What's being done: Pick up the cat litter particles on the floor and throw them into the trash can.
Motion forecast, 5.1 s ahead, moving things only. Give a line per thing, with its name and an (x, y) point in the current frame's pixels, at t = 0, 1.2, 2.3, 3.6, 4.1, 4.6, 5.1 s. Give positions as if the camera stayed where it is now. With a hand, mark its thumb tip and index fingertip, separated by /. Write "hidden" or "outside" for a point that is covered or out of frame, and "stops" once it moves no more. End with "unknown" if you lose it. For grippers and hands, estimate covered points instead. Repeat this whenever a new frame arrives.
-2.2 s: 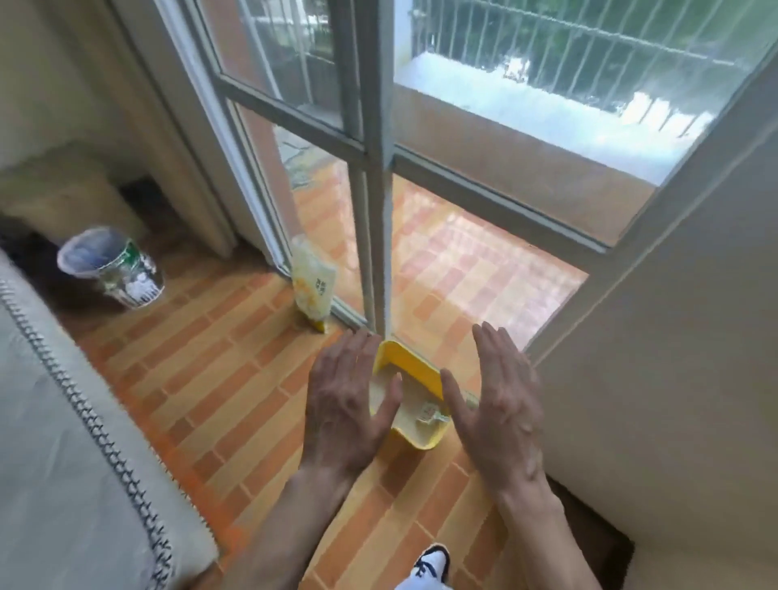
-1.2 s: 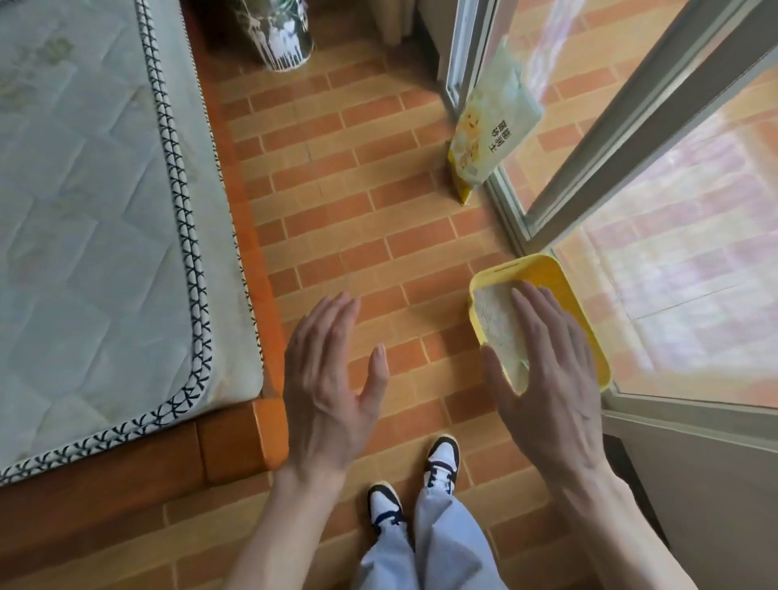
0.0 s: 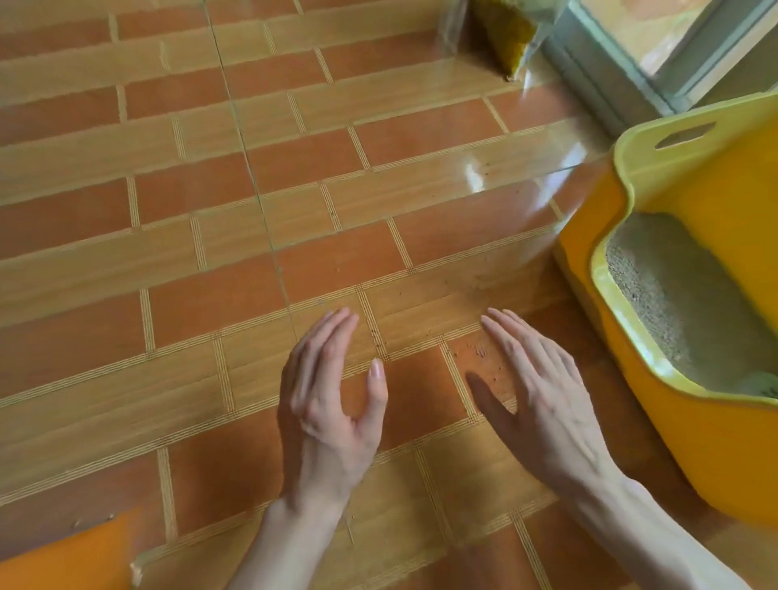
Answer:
small gray cat litter particles: (479, 353) (479, 353) hidden hidden hidden hidden (383, 370)
left hand: (371, 359)/(352, 319) (241, 362)/(282, 340) (327, 339)/(380, 325) (345, 322)/(395, 312) (358, 323)/(410, 313) unknown
right hand: (471, 377)/(486, 319) (377, 393)/(383, 399) (398, 369)/(417, 376) (481, 350)/(480, 358) (477, 351)/(482, 361) unknown

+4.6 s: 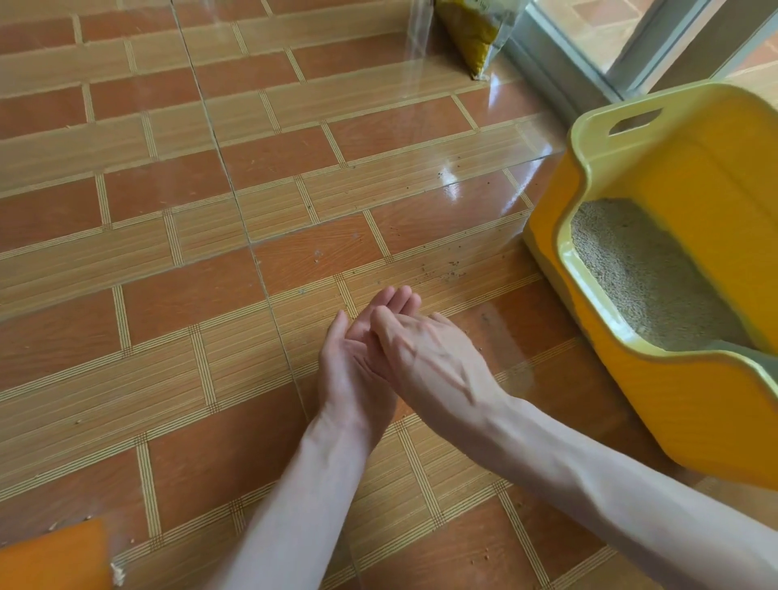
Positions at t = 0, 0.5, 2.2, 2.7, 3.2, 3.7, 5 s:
small gray cat litter particles: hidden (366, 358) (370, 379) (371, 382) (373, 382) (375, 383) hidden

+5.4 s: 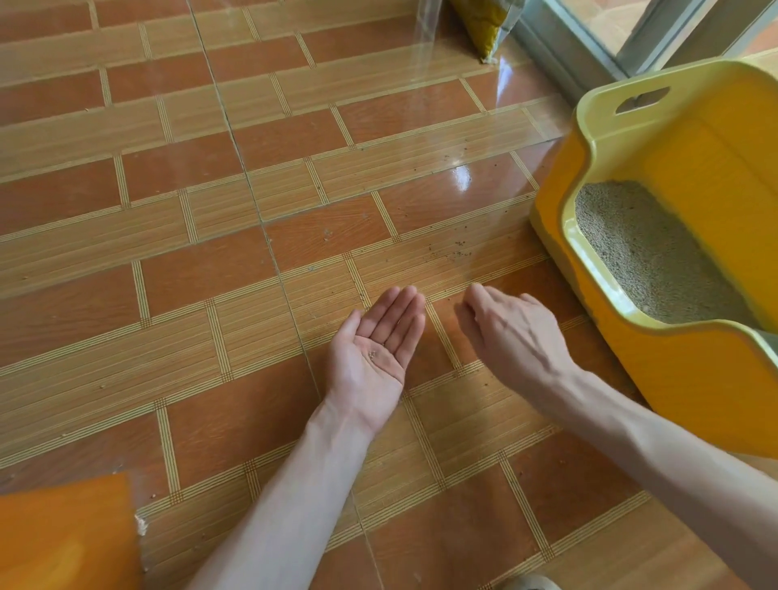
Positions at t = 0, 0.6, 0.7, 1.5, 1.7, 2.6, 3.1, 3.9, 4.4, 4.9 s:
left hand: (367, 309)/(408, 295) (362, 308)/(405, 295) (363, 309)/(406, 296) (375, 315)/(412, 303) (371, 312)/(411, 297) (369, 310)/(412, 299) (369, 313)/(413, 302) (363, 321)/(409, 309) (381, 316)/(417, 304) (369, 313)/(410, 304)
right hand: (459, 300)/(475, 315) (467, 306)/(470, 311) (474, 311)/(478, 314) (382, 320)/(395, 330) (371, 330)/(392, 334) (479, 290)/(498, 294) (485, 341)/(478, 338) (467, 325)/(484, 343) (387, 331)/(394, 336) (408, 299)/(423, 309)

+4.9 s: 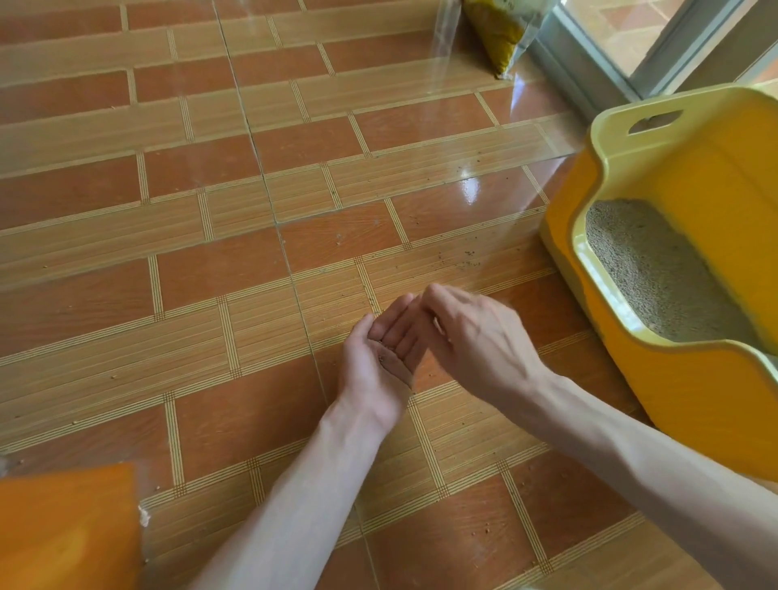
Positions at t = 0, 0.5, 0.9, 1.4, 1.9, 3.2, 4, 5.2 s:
small gray cat litter particles: (384, 359) (374, 316) (376, 320) (379, 329) (378, 329) (383, 339) (383, 341) (326, 72)
left hand: (378, 318)/(419, 310) (366, 278)/(406, 264) (366, 282)/(405, 267) (371, 289)/(412, 276) (368, 291)/(412, 276) (373, 295)/(419, 283) (373, 298)/(422, 287) outside
right hand: (418, 306)/(432, 316) (445, 248)/(476, 234) (477, 262)/(476, 261) (470, 292)/(477, 296) (471, 304)/(484, 309) (458, 363)/(473, 352) (491, 355)/(488, 366) outside

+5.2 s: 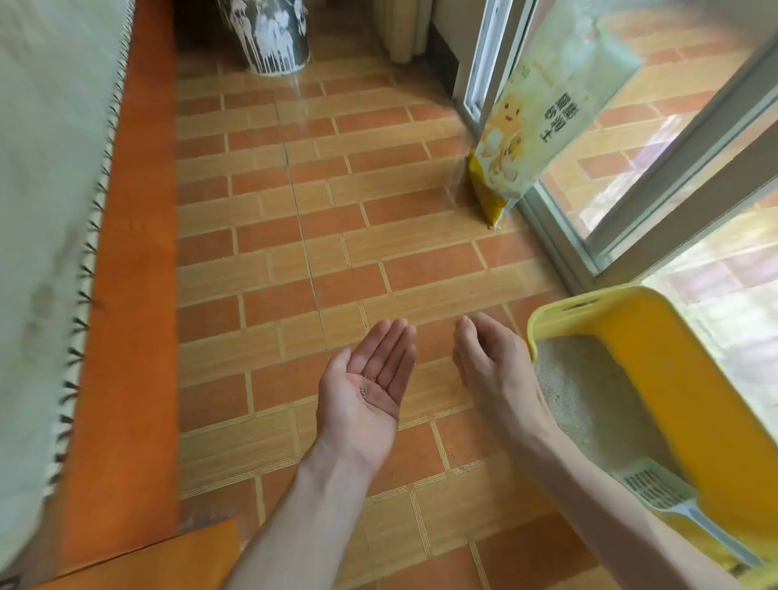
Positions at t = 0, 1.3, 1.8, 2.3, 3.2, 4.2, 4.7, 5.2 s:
small gray cat litter particles: (368, 392) hidden hidden hidden hidden outside outside hidden

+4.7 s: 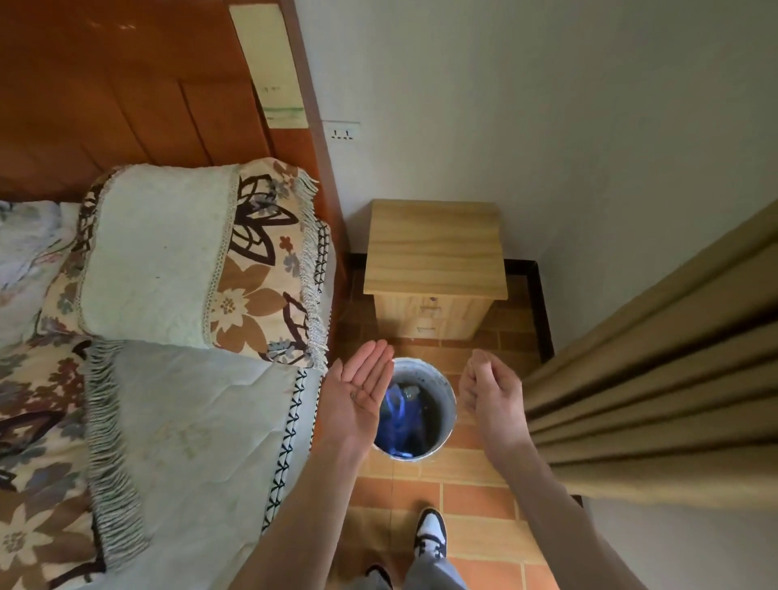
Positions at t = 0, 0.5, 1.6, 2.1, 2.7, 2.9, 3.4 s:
left hand: (342, 365)/(377, 350) (366, 345)/(394, 339) (389, 358)/(393, 348) (405, 378)/(401, 358) (392, 380)/(387, 362) stops
right hand: (476, 359)/(480, 384) (458, 360)/(464, 375) (447, 368)/(452, 384) (445, 364)/(447, 380) (431, 360)/(435, 368) (427, 364)/(433, 370) (430, 370)/(436, 377)

